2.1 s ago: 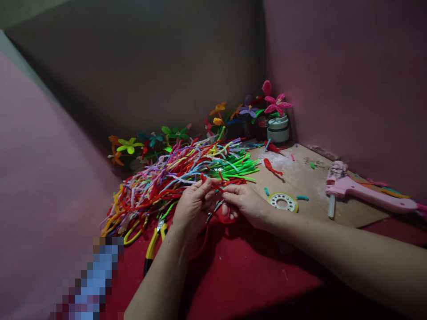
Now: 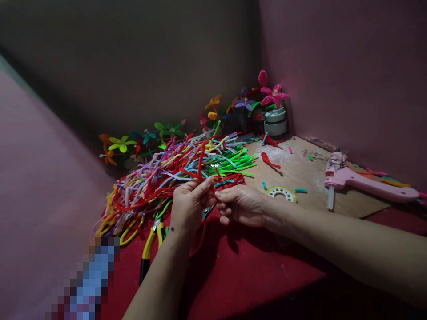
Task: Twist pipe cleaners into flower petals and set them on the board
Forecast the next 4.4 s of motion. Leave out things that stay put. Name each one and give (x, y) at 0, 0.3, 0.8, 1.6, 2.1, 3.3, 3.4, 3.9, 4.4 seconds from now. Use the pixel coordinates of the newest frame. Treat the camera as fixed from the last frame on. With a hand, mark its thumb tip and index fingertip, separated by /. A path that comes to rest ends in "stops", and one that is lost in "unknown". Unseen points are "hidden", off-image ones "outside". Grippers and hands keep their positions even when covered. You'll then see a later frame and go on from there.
red pipe cleaner piece: (206, 182) (204, 182) (197, 183) (205, 183) (206, 180) (215, 182) (214, 181) (214, 177) (211, 181)
left hand: (214, 179)/(213, 185) (209, 178)/(210, 182) (201, 176)/(203, 179) (208, 183)/(210, 186) (213, 180)/(208, 191) (219, 187)/(216, 189) (220, 186)/(215, 186) (222, 182)/(217, 185) (217, 177)/(215, 183)
right hand: (215, 198)/(215, 200) (217, 193)/(213, 197) (216, 199)/(210, 198) (218, 201)/(214, 199) (213, 206)/(219, 212) (215, 196)/(223, 205) (215, 195)/(224, 204) (219, 193)/(223, 202) (215, 200)/(225, 206)

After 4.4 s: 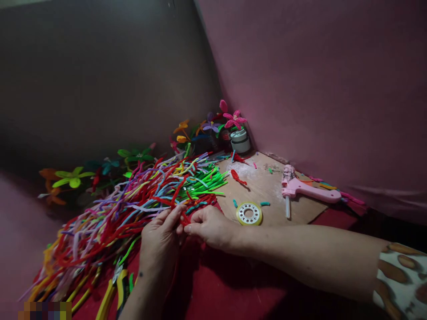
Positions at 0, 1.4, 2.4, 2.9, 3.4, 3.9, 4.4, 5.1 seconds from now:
red pipe cleaner piece: (180, 212) (168, 225) (158, 231) (181, 214) (180, 218) (167, 221) (164, 226) (178, 213)
left hand: (185, 207)/(184, 212) (165, 211)/(162, 205) (143, 209)/(130, 208) (177, 216)/(182, 207) (177, 207)/(179, 206) (155, 209)/(155, 204) (159, 209)/(154, 210) (166, 210)/(170, 207)
right hand: (186, 231)/(197, 237) (186, 249)/(194, 252) (186, 252)/(194, 254) (184, 231)/(191, 237) (183, 239)/(192, 241) (179, 247)/(190, 250) (183, 252)/(190, 255) (181, 235)/(197, 237)

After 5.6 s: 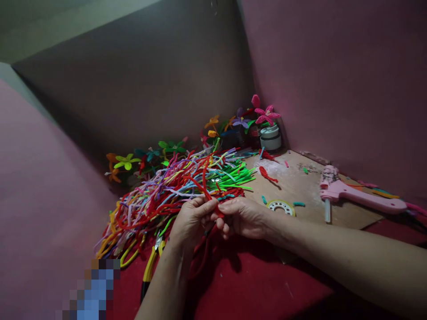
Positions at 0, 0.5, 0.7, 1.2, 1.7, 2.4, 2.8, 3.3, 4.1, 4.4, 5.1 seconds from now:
red pipe cleaner piece: (212, 202) (212, 201) (212, 200) (211, 198) (214, 198) (215, 199) (217, 197) (214, 199) (221, 193) (220, 195) (219, 199)
left hand: (218, 202)/(214, 204) (219, 200)/(214, 208) (219, 201)/(215, 211) (215, 198)/(213, 200) (220, 201)/(218, 201) (218, 202)/(215, 200) (217, 205)/(219, 201) (216, 211)/(221, 214) (199, 193)/(190, 184) (220, 203)/(222, 204) (217, 204)/(216, 203)
right hand: (218, 209)/(215, 217) (215, 212)/(217, 216) (215, 212)/(217, 219) (217, 213)/(220, 218) (218, 210)/(219, 212) (219, 207)/(219, 213) (221, 207)/(221, 211) (223, 212)/(223, 214) (225, 201)/(226, 204) (226, 206)/(226, 209) (226, 205)/(225, 210)

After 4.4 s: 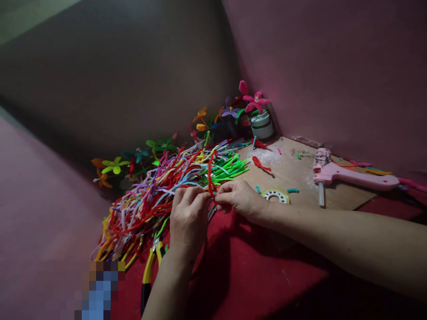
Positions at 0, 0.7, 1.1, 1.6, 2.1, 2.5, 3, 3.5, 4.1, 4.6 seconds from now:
red pipe cleaner piece: (211, 190) (211, 195) (209, 201) (209, 192) (207, 192) (204, 196) (209, 206) stops
left hand: (212, 199)/(214, 199) (208, 200)/(207, 199) (210, 208)/(213, 211) (212, 199)/(211, 207) (209, 199)/(210, 205) (207, 197)/(207, 204) (210, 203)/(209, 212) (205, 200)/(205, 208) (209, 202)/(209, 209) (205, 202)/(208, 202)
right hand: (218, 201)/(218, 204) (218, 200)/(217, 205) (215, 209)/(217, 211) (216, 201)/(214, 209) (214, 202)/(213, 206) (214, 205)/(211, 207) (208, 201)/(206, 204) (214, 203)/(213, 209) (212, 207)/(216, 215) (214, 208)/(214, 216)

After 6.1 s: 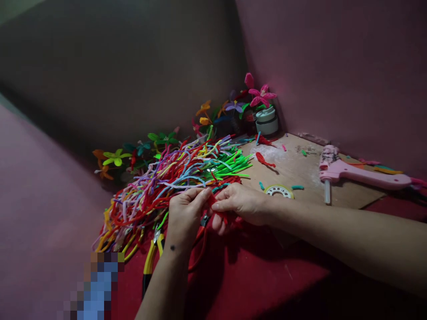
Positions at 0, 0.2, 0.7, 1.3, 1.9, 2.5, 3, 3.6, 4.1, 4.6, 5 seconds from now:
red pipe cleaner piece: (215, 206) (215, 206) (217, 209) (221, 221) (221, 207) (223, 189) (228, 185) (226, 190) (220, 189) stops
left hand: (213, 192)/(214, 199) (212, 192)/(213, 200) (214, 192)/(213, 204) (219, 194)/(216, 205) (213, 187)/(212, 184) (235, 198)/(232, 204) (225, 202)/(231, 195) (226, 203)/(231, 203) (216, 196)/(220, 196) (216, 199)/(219, 202) (219, 200)/(218, 205)
right hand: (212, 209)/(215, 219) (215, 213)/(218, 222) (213, 212)/(218, 221) (215, 211)/(216, 215) (217, 199)/(217, 200) (220, 184)/(224, 187) (224, 178)/(228, 178) (220, 186)/(223, 187) (220, 189)/(224, 192) (224, 192)/(223, 198) (223, 196)/(226, 201)

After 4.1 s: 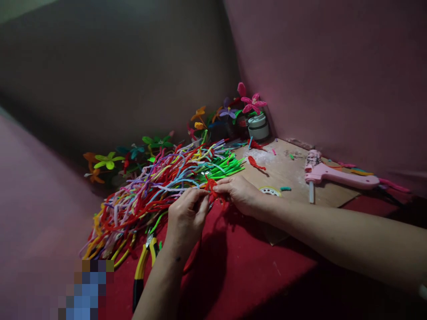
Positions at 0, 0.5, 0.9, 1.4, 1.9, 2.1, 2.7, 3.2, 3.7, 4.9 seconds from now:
left hand: (209, 198)/(212, 198) (209, 201)/(212, 204) (212, 202)/(211, 207) (211, 204)/(212, 205) (212, 203)/(216, 203) (212, 195)/(203, 188) (217, 197)/(209, 198) (141, 189)/(189, 174) (170, 214)/(185, 179) (217, 213)/(213, 218)
right hand: (213, 191)/(217, 194) (217, 194)/(216, 200) (216, 198)/(218, 203) (213, 198)/(218, 202) (213, 197)/(216, 200) (213, 191)/(214, 194) (213, 194)/(216, 196) (217, 182)/(221, 185) (217, 184)/(219, 186) (217, 189)/(220, 185)

